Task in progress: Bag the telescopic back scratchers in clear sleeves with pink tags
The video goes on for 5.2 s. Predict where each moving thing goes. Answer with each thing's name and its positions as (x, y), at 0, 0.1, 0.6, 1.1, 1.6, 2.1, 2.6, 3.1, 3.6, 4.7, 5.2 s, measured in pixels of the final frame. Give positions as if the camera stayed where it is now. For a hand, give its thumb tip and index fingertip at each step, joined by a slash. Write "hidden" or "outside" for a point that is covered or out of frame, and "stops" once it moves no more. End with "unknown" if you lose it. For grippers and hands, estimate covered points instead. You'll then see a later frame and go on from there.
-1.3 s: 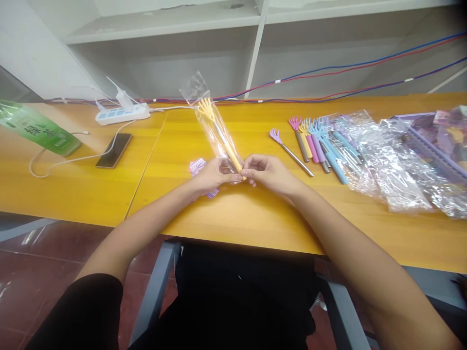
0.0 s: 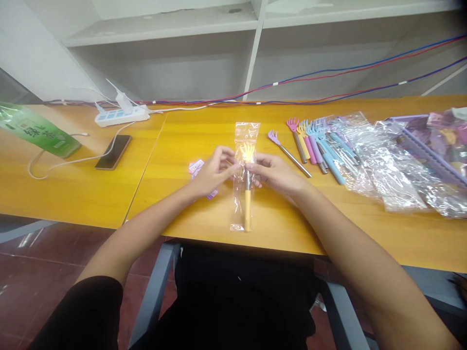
yellow back scratcher in clear sleeve: (247, 183) (246, 189) (244, 199) (244, 198) (244, 197) (244, 197) (243, 197) (243, 199) (243, 200) (226, 198) (226, 202)
left hand: (241, 166)/(238, 158) (235, 157)/(231, 145) (227, 157)/(231, 147) (225, 161)/(232, 148) (226, 160)/(233, 148) (226, 157)/(233, 148) (227, 151)/(230, 151) (226, 150)/(223, 154) (213, 139)/(212, 142) (208, 138)/(212, 137) (214, 144)/(219, 142)
right hand: (244, 166)/(243, 169) (240, 172)/(241, 175) (237, 184)/(238, 187) (236, 185)/(235, 186) (237, 185)/(237, 184) (237, 182)/(235, 182) (236, 184)/(232, 183) (234, 185)/(231, 185) (233, 191)/(231, 191) (221, 203)/(209, 198) (228, 189)/(224, 181)

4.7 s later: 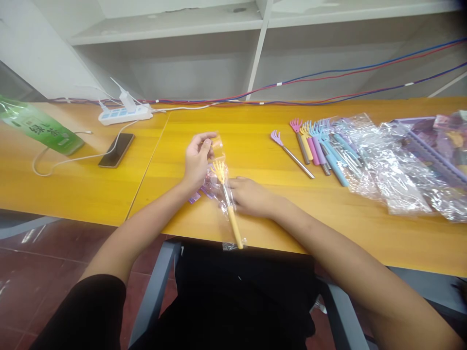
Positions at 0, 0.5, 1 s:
yellow back scratcher in clear sleeve: (228, 197) (228, 202) (230, 208)
left hand: (211, 137)/(215, 137) (217, 143)/(222, 142) (221, 146)/(229, 148)
right hand: (223, 203)/(211, 197) (230, 189)/(226, 181) (247, 158)/(249, 164)

